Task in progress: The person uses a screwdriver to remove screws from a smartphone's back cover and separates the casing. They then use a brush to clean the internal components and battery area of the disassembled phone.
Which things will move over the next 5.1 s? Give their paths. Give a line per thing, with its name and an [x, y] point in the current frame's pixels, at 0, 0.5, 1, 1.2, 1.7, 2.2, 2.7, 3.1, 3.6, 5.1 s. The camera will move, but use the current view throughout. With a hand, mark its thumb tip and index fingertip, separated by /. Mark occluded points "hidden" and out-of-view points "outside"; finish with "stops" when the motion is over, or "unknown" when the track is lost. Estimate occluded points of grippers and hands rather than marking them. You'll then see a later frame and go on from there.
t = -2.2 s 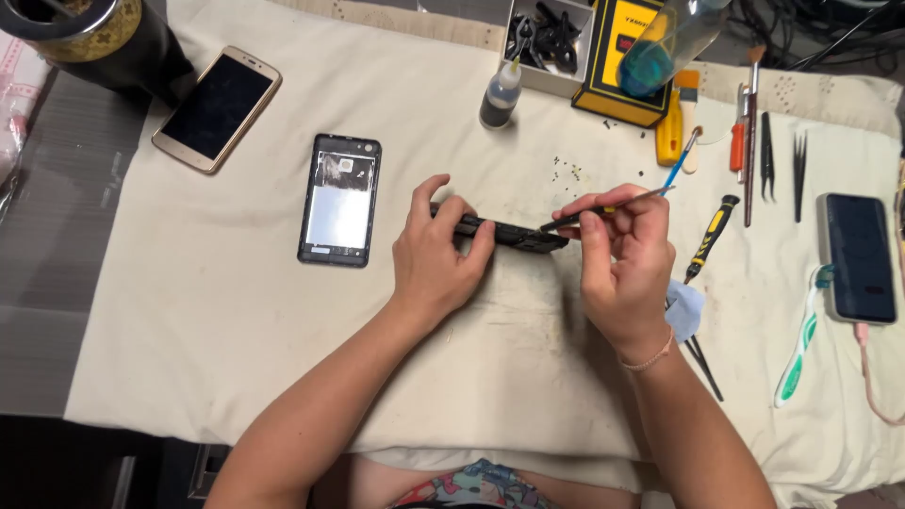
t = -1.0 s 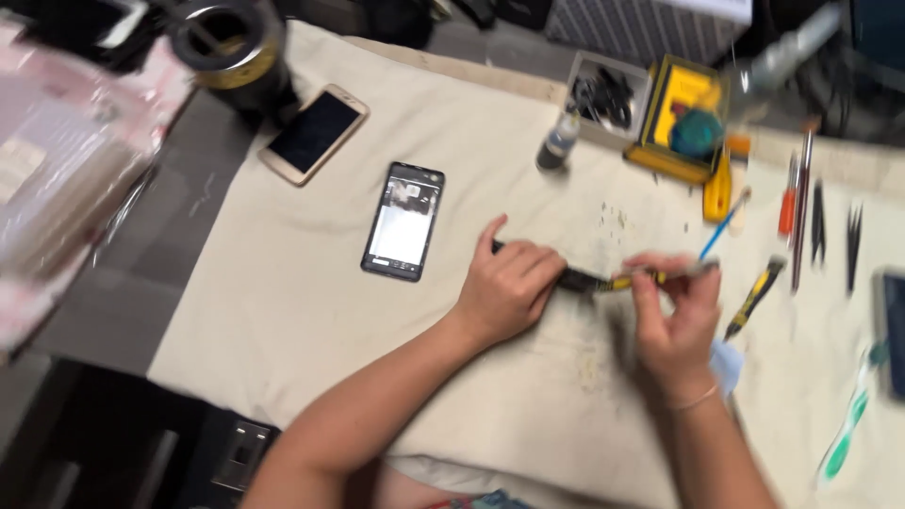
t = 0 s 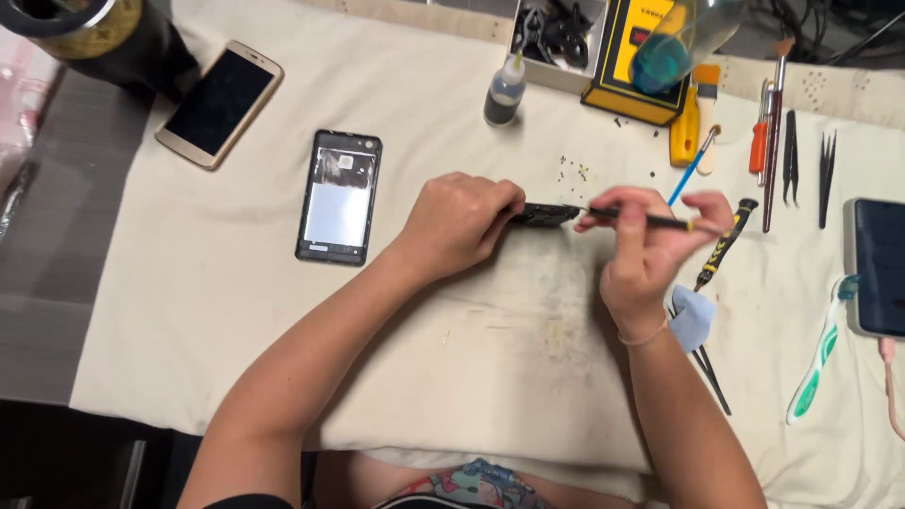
metal pry tool with black and yellow handle: [653, 221] [607, 205] [584, 196] [636, 189] [629, 195] [622, 201] [601, 198] [590, 205] [633, 261] [635, 240]
left hand: [511, 208]/[510, 210] [505, 214]/[508, 211] [518, 219]/[511, 210] [518, 210]/[508, 208] [519, 209]/[507, 208] [520, 210]/[508, 208] [519, 213]/[509, 208] [517, 214]/[531, 207] [523, 212]/[517, 214] [523, 205]/[519, 208]
right hand: [637, 199]/[686, 198] [583, 193]/[618, 192] [554, 192]/[582, 190] [612, 176]/[649, 184] [608, 184]/[642, 189] [601, 190]/[635, 198] [575, 194]/[606, 197] [567, 195]/[585, 198] [616, 239]/[635, 246] [626, 227]/[651, 237]

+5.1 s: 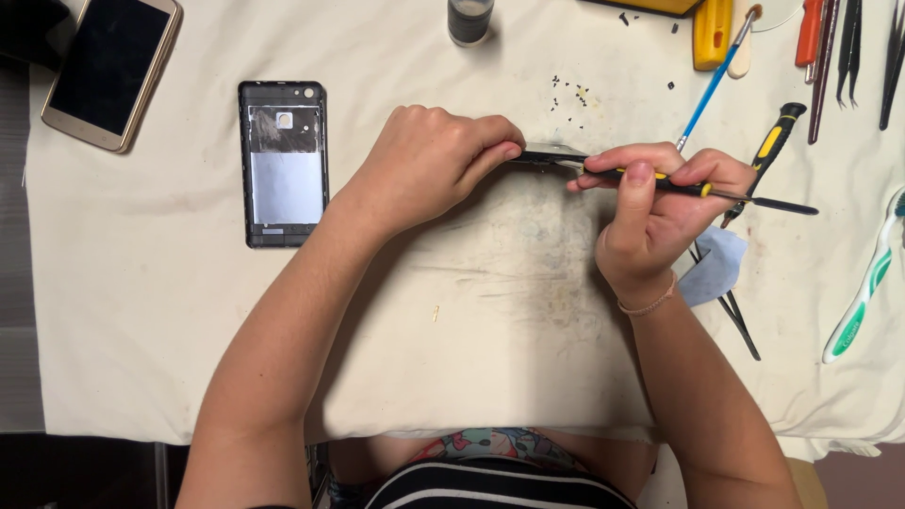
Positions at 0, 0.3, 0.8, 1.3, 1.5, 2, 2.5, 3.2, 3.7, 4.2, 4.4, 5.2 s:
black opened smartphone body: [523, 157] [523, 158] [519, 161] [523, 158] [522, 158] [523, 157] [521, 155] [521, 148] [522, 148] [522, 145] [523, 147] [474, 162]
metal pry tool with black and yellow handle: [658, 182] [643, 144] [629, 158] [669, 164] [653, 152] [707, 155] [691, 159] [724, 149] [708, 154] [707, 149] [709, 148] [653, 175]
left hand: [512, 146]/[508, 148] [511, 147]/[508, 150] [510, 146]/[509, 151] [510, 144]/[507, 150] [509, 146]/[508, 151] [512, 143]/[508, 148] [509, 141]/[508, 146] [510, 140]/[506, 140] [508, 139]/[505, 142] [509, 136]/[506, 138] [514, 136]/[512, 139] [542, 187]/[516, 160]
right hand: [645, 165]/[678, 176] [609, 135]/[650, 140] [605, 145]/[636, 155] [645, 148]/[679, 161] [628, 139]/[658, 150] [691, 132]/[725, 143] [655, 152]/[693, 161] [697, 126]/[723, 142] [695, 134]/[717, 150] [687, 129]/[705, 147] [681, 131]/[703, 140] [641, 164]/[660, 166]

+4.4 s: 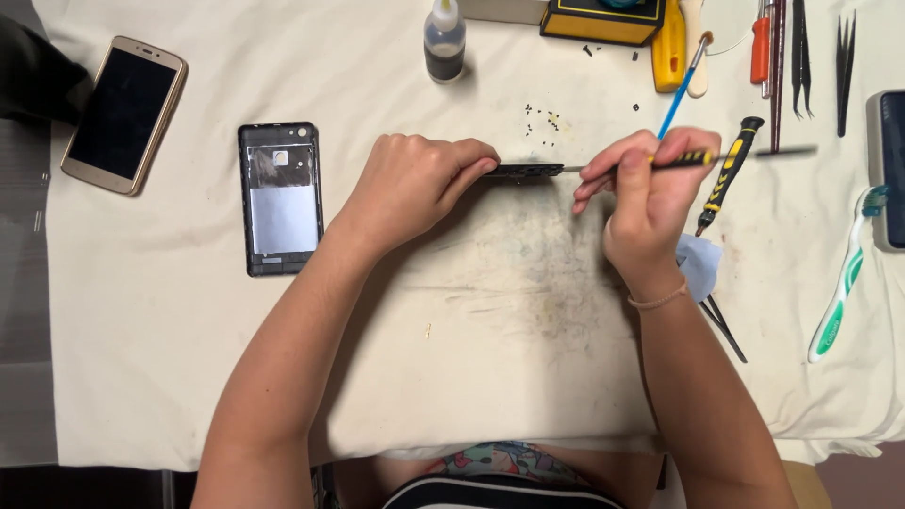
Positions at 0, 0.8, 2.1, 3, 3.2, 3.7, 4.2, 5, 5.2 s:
black opened smartphone body: [499, 170] [455, 186] [457, 180] [458, 183] [458, 183] [456, 176] stops
metal pry tool with black and yellow handle: [665, 161] [616, 188] [600, 222] [642, 196] [638, 214] [630, 206] [620, 211] [614, 209] [605, 206]
left hand: [489, 160]/[489, 163] [518, 205]/[495, 182] [524, 215]/[486, 187] [506, 183]/[484, 202] [507, 184]/[495, 194] [508, 174]/[473, 200] [508, 170]/[471, 199] [505, 170]/[465, 198] [507, 171]/[473, 199]
right hand: [638, 147]/[658, 154] [602, 179]/[622, 179] [582, 214]/[569, 187] [627, 204]/[592, 202] [606, 221]/[572, 200] [594, 197]/[576, 195] [583, 199]/[565, 196] [570, 197]/[564, 198] [565, 195]/[559, 194]

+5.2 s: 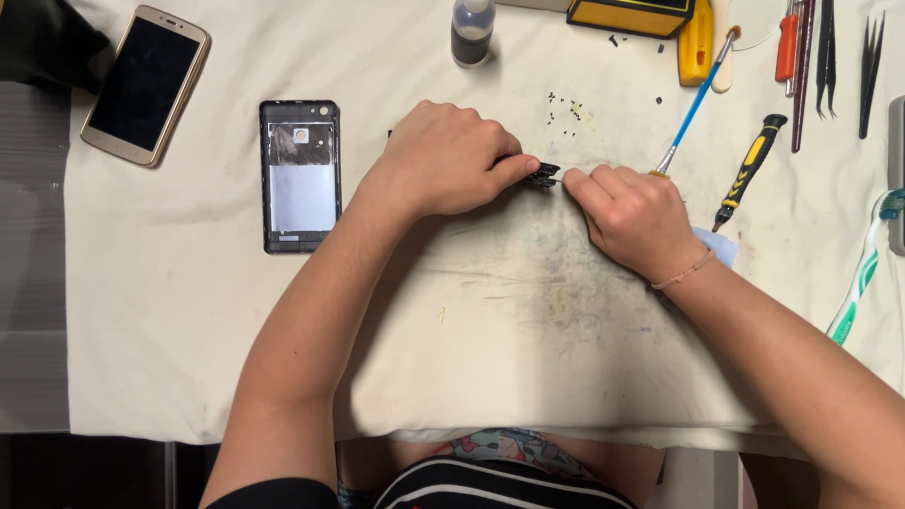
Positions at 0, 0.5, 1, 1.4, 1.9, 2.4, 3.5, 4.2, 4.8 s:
black opened smartphone body: [475, 156] [476, 157] [474, 156] [472, 158] [514, 156] [482, 133] [502, 134] [500, 141] [495, 142]
metal pry tool with black and yellow handle: [619, 197] [615, 204] [613, 199] [605, 197] [687, 148] [644, 80] [685, 119] [654, 199] [666, 190]
left hand: [526, 155]/[488, 182] [537, 166]/[509, 175] [535, 169]/[515, 168] [533, 166]/[503, 178] [484, 139]/[531, 138] [483, 102]/[492, 85] [480, 118]/[530, 86] [485, 122]/[530, 86] [491, 107]/[527, 84]
right hand: [580, 184]/[573, 183] [575, 193]/[564, 188] [575, 187]/[565, 185] [571, 184]/[581, 200] [598, 149]/[675, 175] [585, 104]/[592, 131] [594, 122]/[627, 142] [635, 194]/[616, 201] [584, 161]/[629, 180]

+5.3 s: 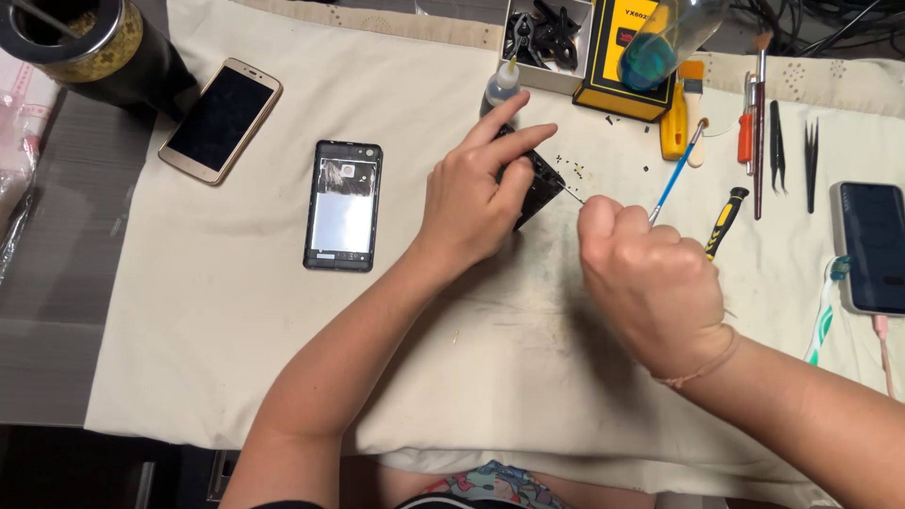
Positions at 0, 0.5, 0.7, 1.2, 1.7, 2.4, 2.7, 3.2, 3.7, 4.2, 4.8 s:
black opened smartphone body: [529, 181] [530, 169] [530, 171] [532, 164] [527, 164] [527, 163] [529, 160] [532, 159] [533, 163] stops
metal pry tool with black and yellow handle: [643, 249] [639, 232] [645, 230] [618, 237] [607, 254] [585, 258] [573, 251] [587, 259] [575, 257] [579, 263] [581, 272]
left hand: [518, 162]/[554, 135] [556, 166]/[560, 119] [555, 166]/[556, 122] [567, 176]/[558, 125] [563, 175]/[555, 135] [561, 178]/[550, 139] [565, 186]/[546, 138] [560, 188]/[555, 129] [555, 190]/[559, 121] [548, 197]/[560, 123] [560, 188]/[552, 143]
right hand: [637, 225]/[619, 254] [591, 192]/[602, 237] [604, 214]/[617, 230] [571, 202]/[596, 241] [571, 220]/[590, 240] [551, 222]/[565, 225] [545, 216]/[544, 252] [565, 231]/[571, 248] [545, 222]/[545, 259] [562, 238]/[562, 236] [548, 240]/[563, 251]

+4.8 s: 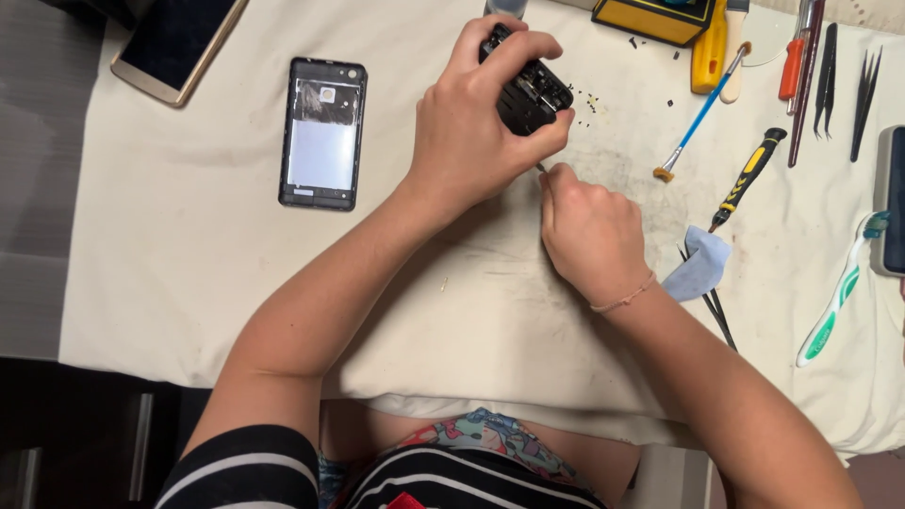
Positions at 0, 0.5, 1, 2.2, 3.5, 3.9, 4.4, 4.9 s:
black opened smartphone body: [523, 91] [527, 92] [466, 84] [469, 94] [472, 92] [467, 92] [478, 110] [470, 104]
metal pry tool with black and yellow handle: [581, 221] [555, 208] [596, 204] [598, 197] [581, 203] [575, 204] [588, 204] [599, 180]
left hand: [561, 119]/[554, 59] [562, 122]/[552, 63] [456, 29]/[432, 30] [454, 41]/[438, 37] [451, 44]/[435, 8] [460, 37]/[439, 33] [447, 56]/[455, 34] [483, 111]/[467, 49]
right hand: [547, 184]/[564, 197] [529, 183]/[538, 203] [566, 179]/[582, 199] [591, 189]/[580, 186] [546, 171]/[565, 184] [538, 175]/[559, 197] [550, 177]/[567, 203] [578, 173]/[568, 145]

